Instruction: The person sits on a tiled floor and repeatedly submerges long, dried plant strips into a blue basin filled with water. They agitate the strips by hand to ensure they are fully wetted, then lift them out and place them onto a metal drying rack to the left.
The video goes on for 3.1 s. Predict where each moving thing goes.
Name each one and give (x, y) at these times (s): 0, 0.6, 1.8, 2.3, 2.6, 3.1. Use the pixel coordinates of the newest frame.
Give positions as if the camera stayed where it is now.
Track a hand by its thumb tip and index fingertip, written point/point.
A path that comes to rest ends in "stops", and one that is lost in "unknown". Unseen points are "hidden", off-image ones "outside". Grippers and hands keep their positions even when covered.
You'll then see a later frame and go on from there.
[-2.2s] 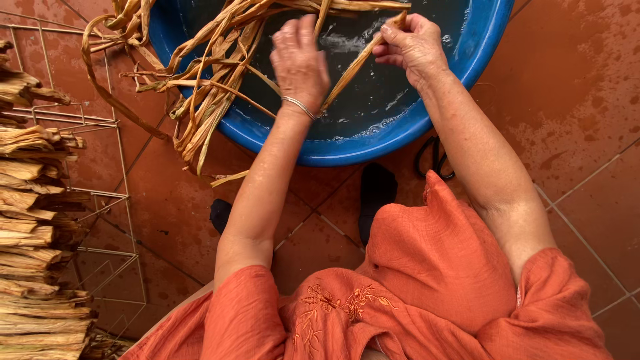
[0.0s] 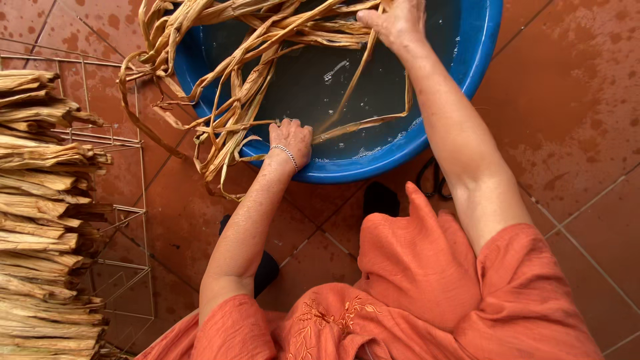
bunch of long tan plant strips: (345, 129) (366, 124) (380, 119) (390, 129) (385, 112) (389, 111)
left hand: (308, 142)/(307, 136) (382, 48)/(384, 56) (304, 131)/(308, 107) (305, 29)/(305, 22) (335, 86)/(333, 89) (373, 61)/(379, 62)
right hand: (373, 12)/outside (389, 36)/(387, 35) (411, 18)/(414, 22) (391, 46)/(388, 48) (420, 18)/(407, 27) (389, 39)/(394, 40)

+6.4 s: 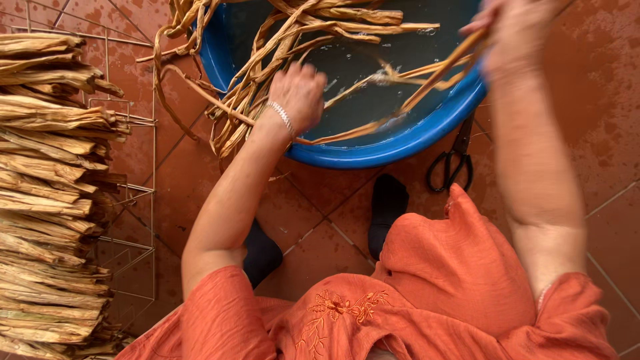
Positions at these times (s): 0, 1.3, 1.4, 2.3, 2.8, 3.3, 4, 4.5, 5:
bunch of long tan plant strips: (415, 95) (386, 95) (387, 95) (460, 6) (411, 61) (427, 72) (399, 120) (399, 97) (405, 101)
tangled pile of tan plant strips: (265, 55) (265, 55) (265, 55) (290, 41) (290, 55) (279, 37) stops
left hand: (313, 99)/(315, 90) (377, 51)/(376, 53) (382, 52)/(382, 55) (443, 11)/(433, 14) (369, 101)/(363, 104) (335, 127)/(330, 132) (332, 112)/(318, 120) (351, 86)/(354, 82) (394, 73)/(382, 45)
right hand: outside (393, 41)/(388, 35) (392, 41)/(384, 37) unknown

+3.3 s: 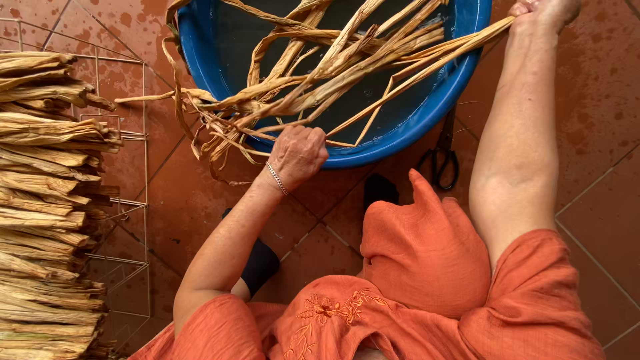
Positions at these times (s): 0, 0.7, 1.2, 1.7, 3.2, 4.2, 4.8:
bunch of long tan plant strips: (405, 82) (383, 129) (382, 107) (386, 111) (401, 105) (350, 102) (351, 104)
left hand: (319, 141)/(314, 146) (316, 126)/(304, 135) (334, 100)/(336, 96) (373, 85)/(359, 60) (312, 80)/(314, 69) (324, 87)/(321, 91) (327, 104)/(325, 104)
right hand: outside (375, 69)/(377, 67) (409, 24)/(416, 33) (383, 47)/(388, 48) (399, 40)/(403, 20) (357, 87)/(351, 74) (363, 89)/(358, 78)

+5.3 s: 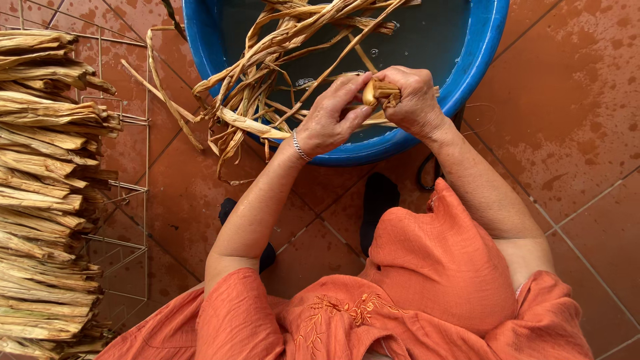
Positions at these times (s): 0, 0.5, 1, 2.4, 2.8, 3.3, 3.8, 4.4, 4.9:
bunch of long tan plant strips: (375, 100) (372, 100) (374, 100) (353, 96) (361, 98) (378, 103) (373, 101) (349, 97) (360, 95)
left hand: (368, 109)/(369, 73) (371, 98)/(366, 84) (368, 78)/(366, 78) (324, 98)/(321, 89) (338, 96)/(332, 94) (370, 115)/(371, 77) (367, 88)/(365, 82) (302, 103)/(306, 86) (324, 113)/(326, 109)
right hand: (373, 93)/(371, 81) (369, 94)/(371, 84) (373, 95)/(372, 84) (367, 93)/(358, 78) (377, 81)/(378, 76) (364, 94)/(379, 78) (373, 91)/(376, 89) (377, 95)/(366, 73) (386, 78)/(382, 72)

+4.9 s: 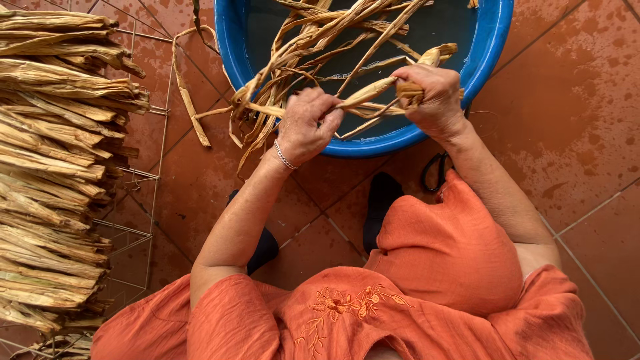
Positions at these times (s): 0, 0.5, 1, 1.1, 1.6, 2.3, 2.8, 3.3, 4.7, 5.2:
bunch of long tan plant strips: (370, 95) (372, 85) (363, 67) (359, 66) (356, 93) (363, 108) (362, 104) (407, 138) (423, 86) (435, 73)
left hand: (337, 110)/(339, 107) (328, 92)/(332, 72) (322, 63)/(321, 63) (328, 66)/(325, 70) (312, 86)/(316, 76) (346, 107)/(356, 78) (355, 90)/(351, 79) (314, 97)/(326, 91) (436, 39)/(432, 57) (415, 93)/(405, 94)
right hand: (395, 79)/(391, 74) (389, 76)/(385, 78) (389, 51)/(394, 55) (382, 56)/(376, 51) (377, 73)/(380, 78) (370, 74)/(375, 75) (361, 86)/(364, 89) unknown

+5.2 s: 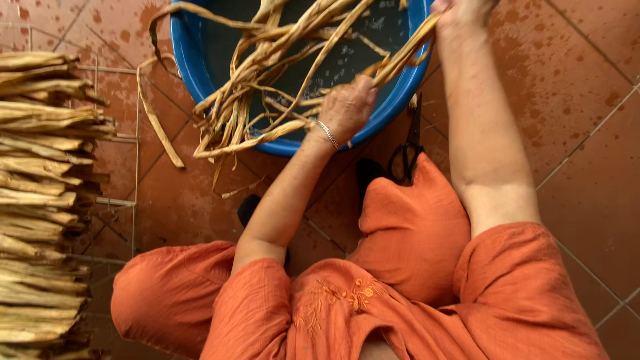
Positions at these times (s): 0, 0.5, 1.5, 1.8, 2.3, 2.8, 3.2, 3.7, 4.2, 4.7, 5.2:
bunch of long tan plant strips: (385, 72) (368, 67) (353, 100) (363, 88) (375, 81) (377, 74) (378, 66) (350, 112) (357, 101) (352, 102) (358, 99)
left hand: (370, 92)/(362, 95) (294, 113)/(281, 109) (330, 105)/(325, 96) (356, 56)/(357, 51) (385, 50)/(378, 59) (380, 108)/(373, 112) (315, 109)/(311, 104) (315, 121)/(311, 114) (335, 41)/(335, 36) (331, 87)/(332, 86) (365, 41)/(365, 42)

